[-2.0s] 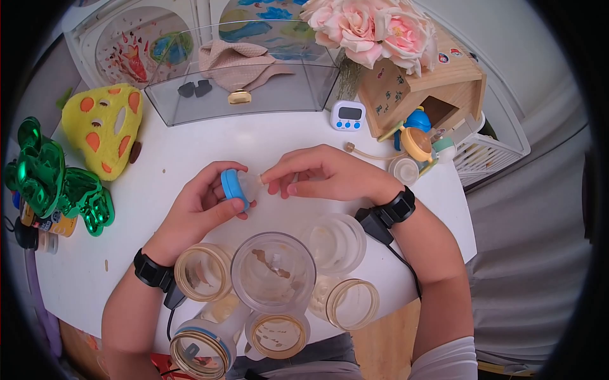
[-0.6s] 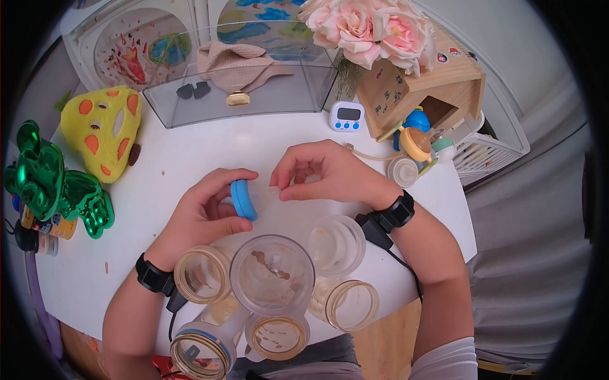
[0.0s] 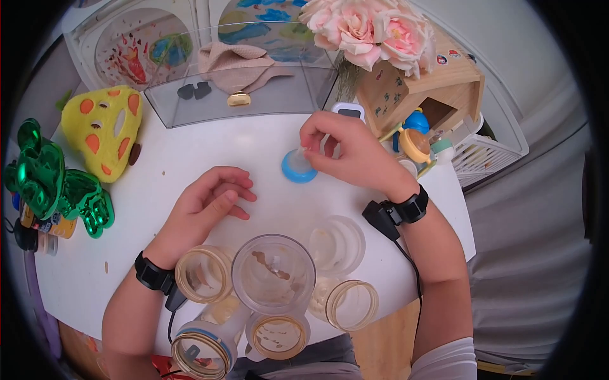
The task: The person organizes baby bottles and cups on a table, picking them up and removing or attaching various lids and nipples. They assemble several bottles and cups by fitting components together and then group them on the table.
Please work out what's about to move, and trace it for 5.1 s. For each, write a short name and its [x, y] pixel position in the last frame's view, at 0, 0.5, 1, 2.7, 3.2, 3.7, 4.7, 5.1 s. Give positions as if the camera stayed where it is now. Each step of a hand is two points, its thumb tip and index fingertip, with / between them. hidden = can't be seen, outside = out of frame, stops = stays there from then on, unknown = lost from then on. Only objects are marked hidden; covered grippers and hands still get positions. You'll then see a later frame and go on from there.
right hand: [308, 156]/[311, 145] [307, 159]/[310, 149] [308, 158]/[310, 151] [304, 167]/[302, 161] [304, 169]/[302, 163] [302, 170]/[303, 166] [301, 176]/[301, 171] [301, 175]/[302, 171]

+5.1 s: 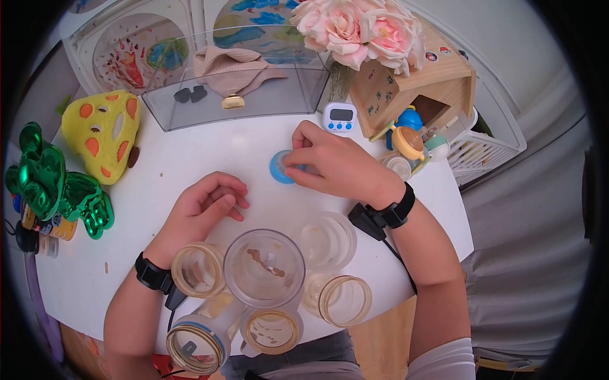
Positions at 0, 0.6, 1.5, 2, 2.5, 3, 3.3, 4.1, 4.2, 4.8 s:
right hand: [294, 174]/[295, 170] [295, 173]/[294, 164] [297, 171]/[295, 157] [297, 171]/[295, 153] [297, 171]/[292, 152] [298, 169]/[292, 159] [298, 170]/[292, 160] [287, 181]/[286, 166] [287, 181]/[287, 165] [292, 183]/[293, 166]

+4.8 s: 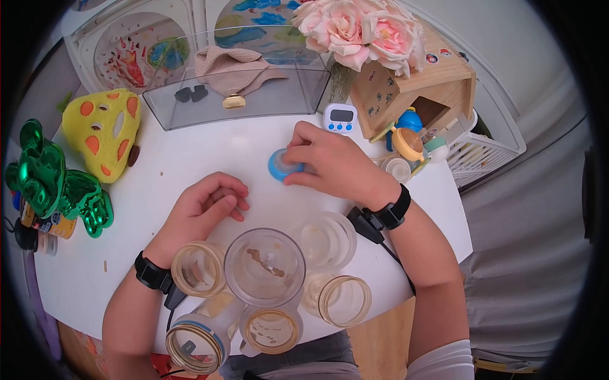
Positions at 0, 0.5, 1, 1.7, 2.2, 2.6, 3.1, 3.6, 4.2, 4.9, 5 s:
right hand: [293, 183]/[293, 166] [295, 182]/[294, 158] [295, 182]/[292, 153] [298, 179]/[291, 161] [294, 182]/[293, 170] [294, 181]/[294, 164] [297, 181]/[295, 154] [297, 179]/[291, 162] [292, 182]/[293, 170] [295, 181]/[294, 155] [295, 181]/[294, 153]

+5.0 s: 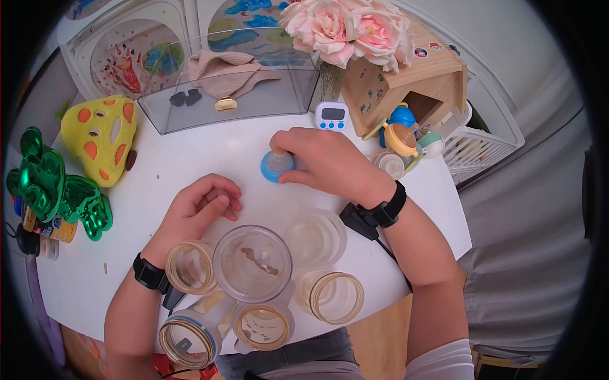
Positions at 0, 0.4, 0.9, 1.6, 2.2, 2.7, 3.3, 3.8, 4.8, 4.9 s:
right hand: [287, 180]/[284, 152] [287, 178]/[280, 161] [291, 180]/[287, 161] [288, 183]/[284, 164] [289, 183]/[285, 155] [290, 183]/[282, 156] [288, 184]/[283, 166] [287, 185]/[282, 159] [292, 183]/[286, 165] [290, 185]/[283, 167]

